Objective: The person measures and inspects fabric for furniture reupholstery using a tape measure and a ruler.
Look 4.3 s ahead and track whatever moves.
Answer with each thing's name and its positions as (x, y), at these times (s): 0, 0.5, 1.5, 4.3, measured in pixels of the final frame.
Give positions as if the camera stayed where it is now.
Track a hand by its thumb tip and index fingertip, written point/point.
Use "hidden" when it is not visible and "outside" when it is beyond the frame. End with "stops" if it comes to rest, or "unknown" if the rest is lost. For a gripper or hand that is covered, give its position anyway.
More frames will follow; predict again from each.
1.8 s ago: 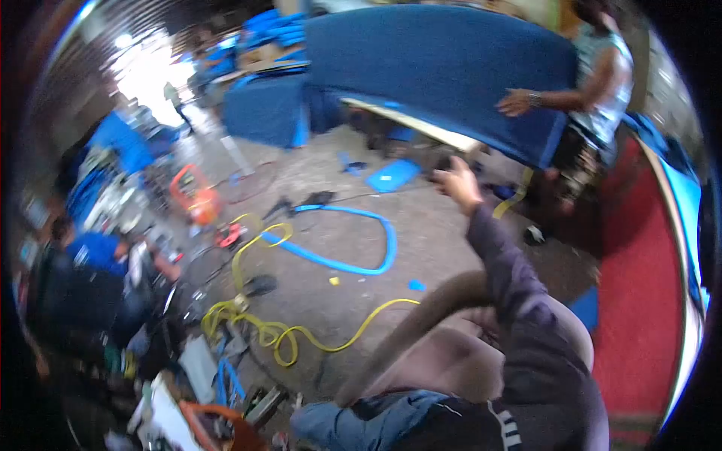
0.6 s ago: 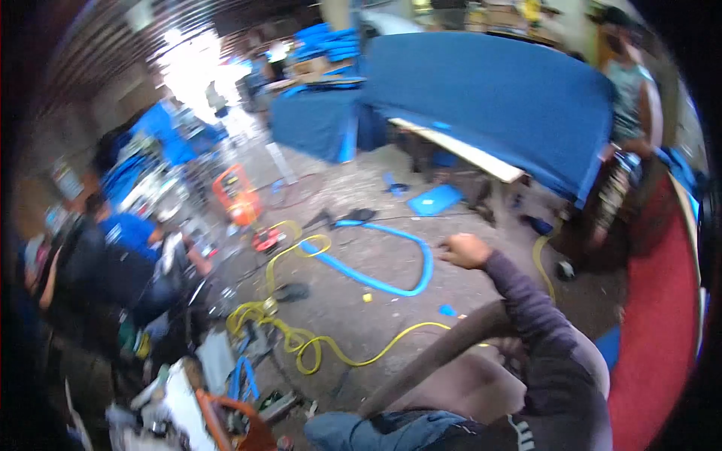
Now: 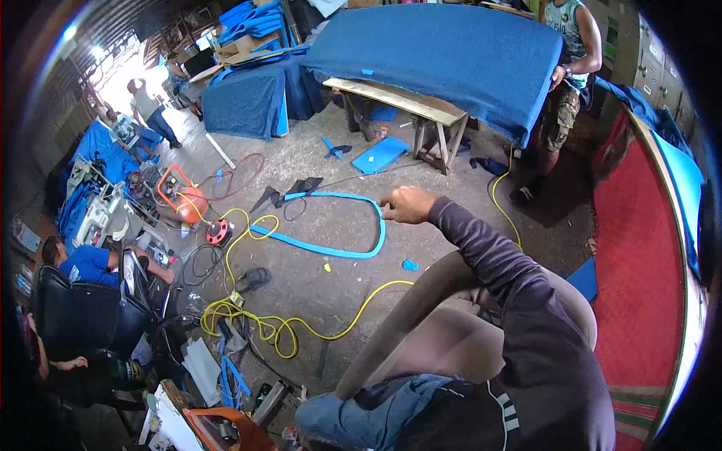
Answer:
right hand: (385, 219)/(384, 206) (384, 219)/(384, 206) (385, 222)/(383, 205) (378, 197)/(380, 173)

